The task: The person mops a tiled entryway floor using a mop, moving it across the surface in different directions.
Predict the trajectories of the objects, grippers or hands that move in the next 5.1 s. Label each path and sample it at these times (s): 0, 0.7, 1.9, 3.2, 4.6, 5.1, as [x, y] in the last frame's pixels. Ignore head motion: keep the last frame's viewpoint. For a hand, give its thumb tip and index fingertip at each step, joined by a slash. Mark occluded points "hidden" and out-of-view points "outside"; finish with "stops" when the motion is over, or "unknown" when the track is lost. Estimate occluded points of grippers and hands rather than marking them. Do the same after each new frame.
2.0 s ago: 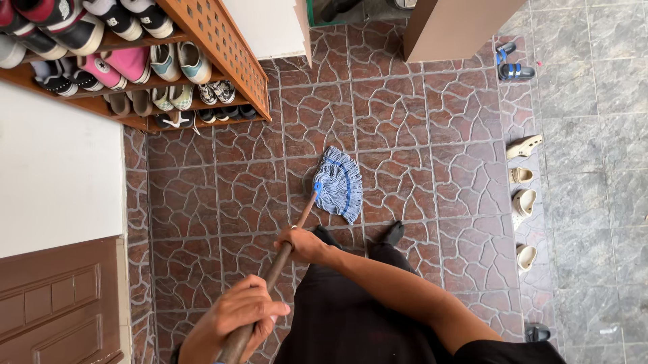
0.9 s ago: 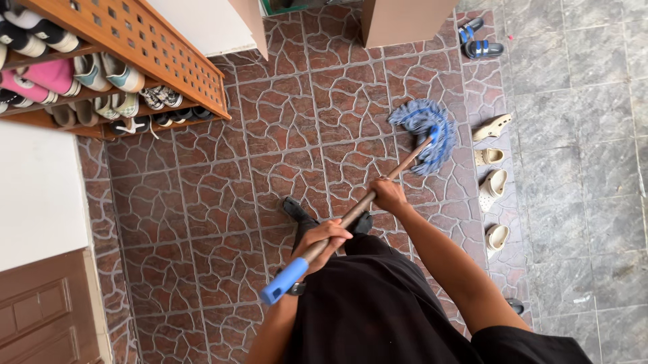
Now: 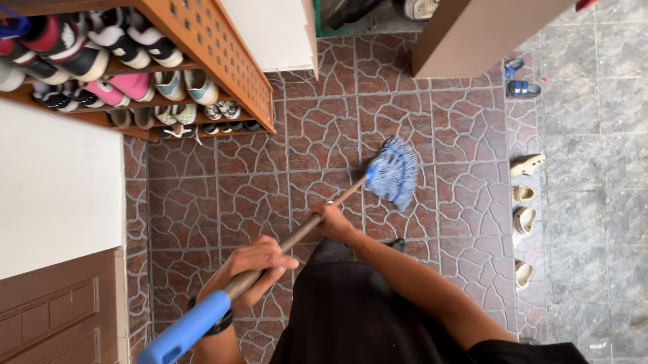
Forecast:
blue string mop with brown handle: [338, 200] [321, 195] [434, 145] [345, 113] [358, 70] [284, 60]
left hand: [283, 269]/[294, 266] [319, 279]/[335, 275] [388, 171]/[395, 166] [320, 145]/[333, 133] [302, 70]/[307, 65] [283, 89]/[289, 79]
right hand: [311, 221]/[309, 217] [295, 228]/[299, 225] [401, 171]/[401, 168] [321, 157]/[315, 152] [331, 111]/[335, 111] [267, 106]/[275, 108]

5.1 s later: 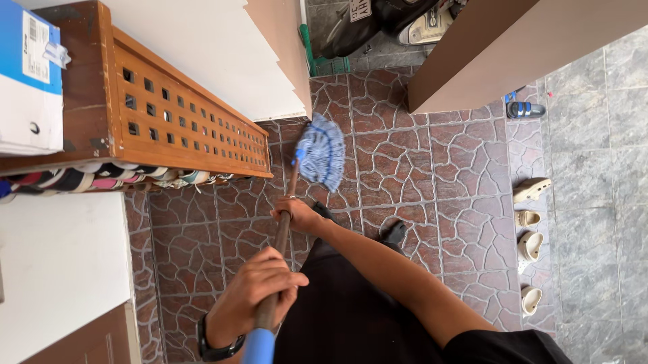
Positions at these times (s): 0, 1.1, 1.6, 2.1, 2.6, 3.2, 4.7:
blue string mop with brown handle: [291, 193] [481, 219] [406, 243] [297, 295] [332, 349] [467, 331] outside
left hand: [293, 289]/[300, 284] [445, 299]/[450, 300] [366, 344]/[372, 346] outside outside outside outside
right hand: [272, 214]/[280, 216] [438, 231]/[440, 229] [374, 252]/[374, 249] [285, 295]/[283, 293] [313, 339]/[315, 334] [423, 313]/[423, 310] outside

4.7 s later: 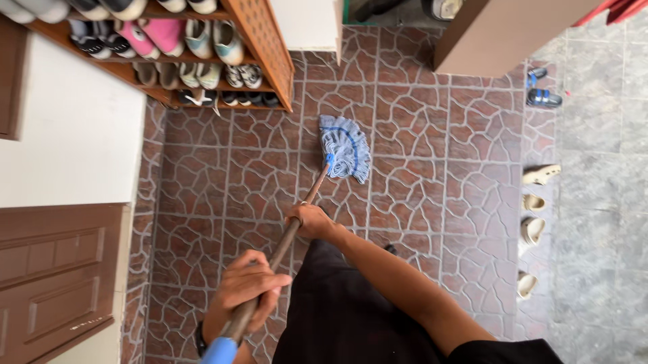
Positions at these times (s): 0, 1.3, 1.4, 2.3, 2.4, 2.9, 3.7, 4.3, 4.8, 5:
blue string mop with brown handle: [309, 199] [433, 256] [409, 256] [246, 307] [250, 325] [342, 343] [394, 339] [281, 361] outside outside
left hand: [278, 284]/[288, 280] [383, 315]/[386, 312] [355, 319]/[360, 319] outside outside outside outside outside outside outside
right hand: [291, 228]/[290, 222] [395, 259]/[398, 254] [376, 260]/[378, 255] [247, 311]/[250, 309] [253, 329]/[252, 325] [324, 337]/[324, 332] [369, 321]/[373, 320] [276, 344]/[276, 341] outside outside

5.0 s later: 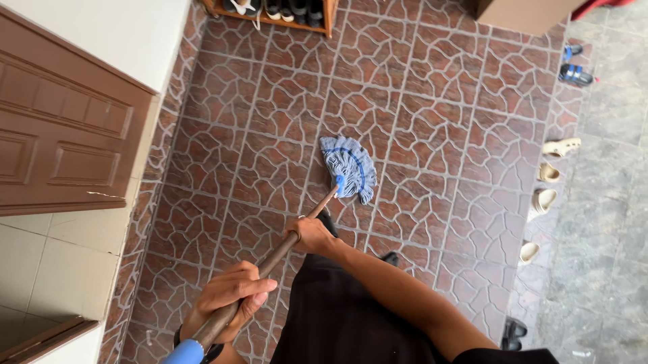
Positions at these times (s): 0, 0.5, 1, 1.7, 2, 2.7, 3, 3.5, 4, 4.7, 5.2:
blue string mop with brown handle: [314, 213] [430, 243] [500, 265] [359, 252] [285, 246] [300, 295] [388, 309] [498, 323] [431, 326] [282, 348] outside
left hand: [269, 294]/[276, 284] [415, 333]/[425, 327] [475, 325]/[487, 325] [303, 317]/[315, 322] [218, 333]/[228, 330] outside outside outside outside outside outside
right hand: [291, 244]/[288, 239] [382, 257]/[383, 253] [451, 262]/[456, 263] [334, 255]/[336, 251] [273, 261]/[273, 254] [282, 306]/[282, 301] [350, 308]/[353, 302] [450, 305]/[453, 301] [393, 314]/[395, 312] [267, 344]/[271, 341] outside

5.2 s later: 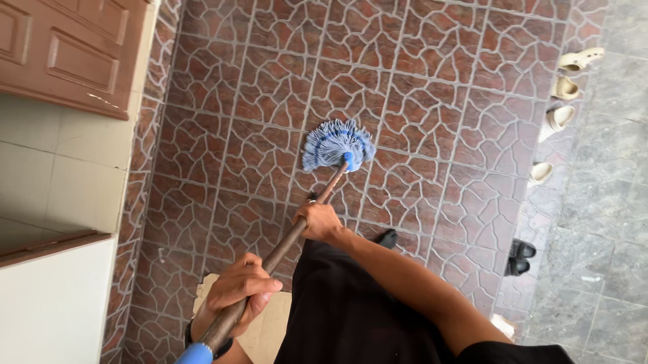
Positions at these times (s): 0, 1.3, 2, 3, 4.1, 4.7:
blue string mop with brown handle: [321, 199] [377, 258] [233, 301] [388, 350] outside outside
left hand: [271, 289]/[276, 285] [310, 317]/[317, 321] outside outside outside outside
right hand: [297, 227]/[297, 222] [349, 251]/[352, 250] [235, 299]/[234, 294] [353, 328]/[355, 323] [261, 340]/[264, 337] outside

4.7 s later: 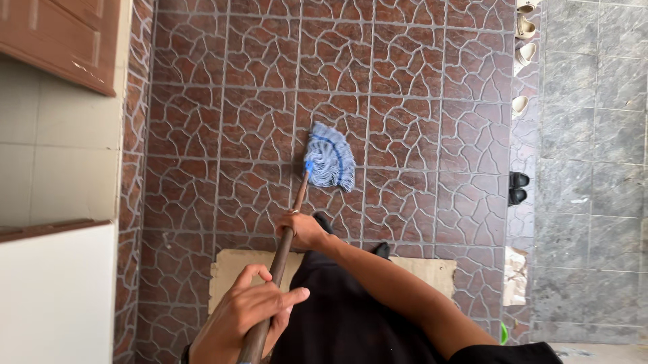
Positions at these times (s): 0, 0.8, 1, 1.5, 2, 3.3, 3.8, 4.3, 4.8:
blue string mop with brown handle: [297, 207] [443, 210] [488, 197] [472, 207] [349, 212] [444, 251] [510, 229] [426, 223] [340, 232]
left hand: [286, 308]/[304, 296] [434, 277]/[446, 280] [478, 251]/[488, 249] [443, 249]/[451, 248] [296, 280]/[307, 279] [444, 336]/[469, 342] [497, 274]/[514, 269] [382, 264]/[396, 265] [293, 314]/[313, 313]
right hand: [284, 238]/[282, 233] [398, 229]/[399, 224] [437, 219]/[439, 211] [431, 219]/[432, 214] [323, 231]/[326, 229] [392, 250]/[394, 250] [456, 229]/[459, 236] [378, 221]/[384, 228] [291, 235]/[299, 239]

